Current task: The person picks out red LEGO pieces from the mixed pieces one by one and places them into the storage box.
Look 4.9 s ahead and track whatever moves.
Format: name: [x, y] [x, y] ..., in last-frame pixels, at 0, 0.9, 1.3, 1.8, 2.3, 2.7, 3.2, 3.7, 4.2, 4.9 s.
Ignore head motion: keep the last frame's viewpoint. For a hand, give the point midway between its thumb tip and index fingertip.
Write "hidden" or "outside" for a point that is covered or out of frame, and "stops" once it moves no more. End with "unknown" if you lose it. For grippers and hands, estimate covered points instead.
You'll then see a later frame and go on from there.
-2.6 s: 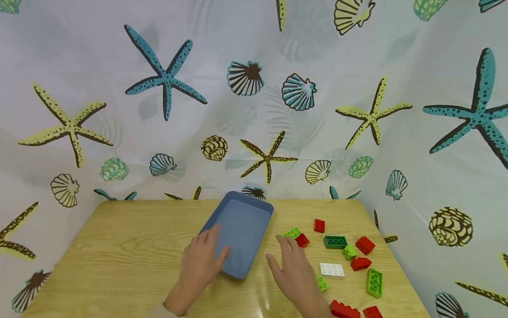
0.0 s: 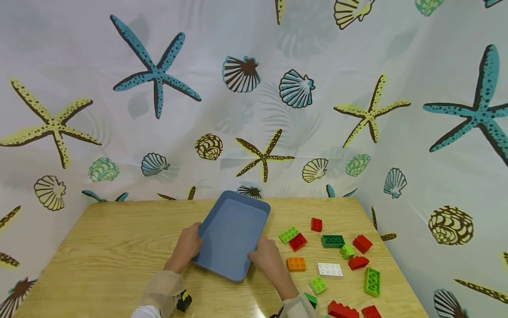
blue plastic tray: [232, 234] [229, 235] [233, 237] [242, 241] [245, 252] [247, 260] [250, 271] [250, 274] stops
left hand: [204, 225] [201, 229] [204, 234] [211, 243] [213, 256] [216, 268] [218, 279] [218, 283] stops
right hand: [256, 249] [257, 246] [263, 246] [272, 246] [277, 253] [280, 260] [281, 271] [281, 274] [283, 280] [284, 279]

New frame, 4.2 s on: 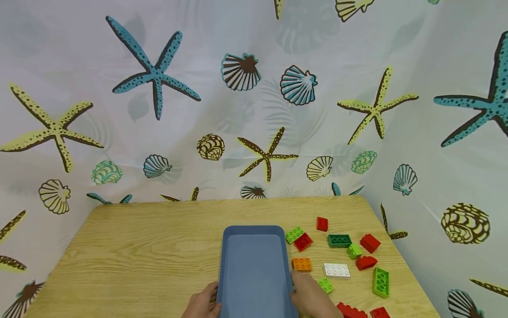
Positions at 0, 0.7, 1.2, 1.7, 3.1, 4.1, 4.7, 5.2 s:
right hand: [288, 282] [289, 281] [289, 277] [300, 249] [300, 236] stops

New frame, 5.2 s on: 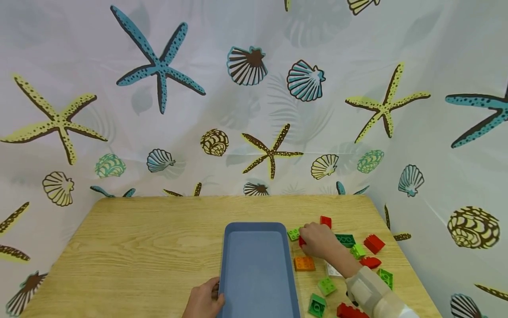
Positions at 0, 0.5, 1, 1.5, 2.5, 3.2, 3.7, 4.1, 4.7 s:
red rectangular LEGO brick: [302, 240] [293, 235] [280, 242] [272, 249] [269, 260] [271, 263] stops
right hand: [305, 238] [296, 233] [281, 239] [275, 245] [273, 256] [272, 258] [272, 257] [273, 253] [288, 226]

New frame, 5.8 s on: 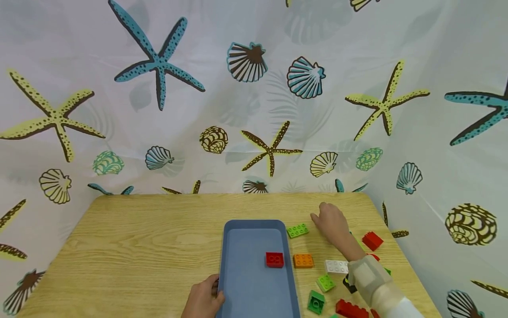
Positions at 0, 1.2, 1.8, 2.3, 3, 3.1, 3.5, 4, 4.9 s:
small red sloped LEGO brick: hidden [323, 217] [321, 218] [320, 220] [313, 218] [309, 217] [295, 221] [282, 226] [272, 234]
right hand: [315, 215] [320, 218] [321, 219] [323, 219] [314, 219] [310, 218] [295, 220] [282, 225] [273, 232]

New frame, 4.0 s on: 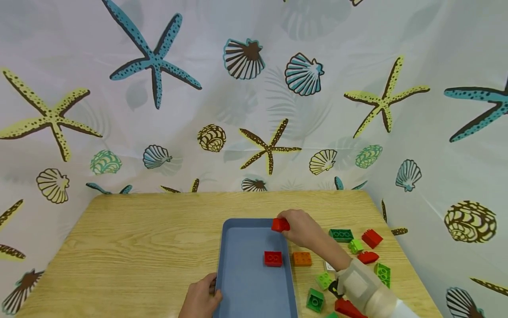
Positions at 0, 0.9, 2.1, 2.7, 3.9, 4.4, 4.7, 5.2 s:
small red sloped LEGO brick: [280, 224] [271, 232] [269, 238] stops
right hand: [280, 223] [271, 230] [269, 234] [267, 236] [265, 237] [268, 231] [276, 228] [282, 234]

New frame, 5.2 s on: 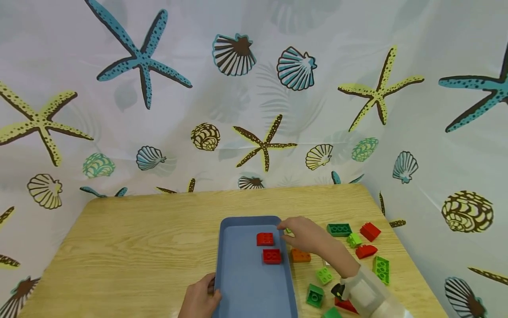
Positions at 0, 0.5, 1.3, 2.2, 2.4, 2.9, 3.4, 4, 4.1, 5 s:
right hand: [280, 231] [300, 235] [332, 242] [358, 248] stops

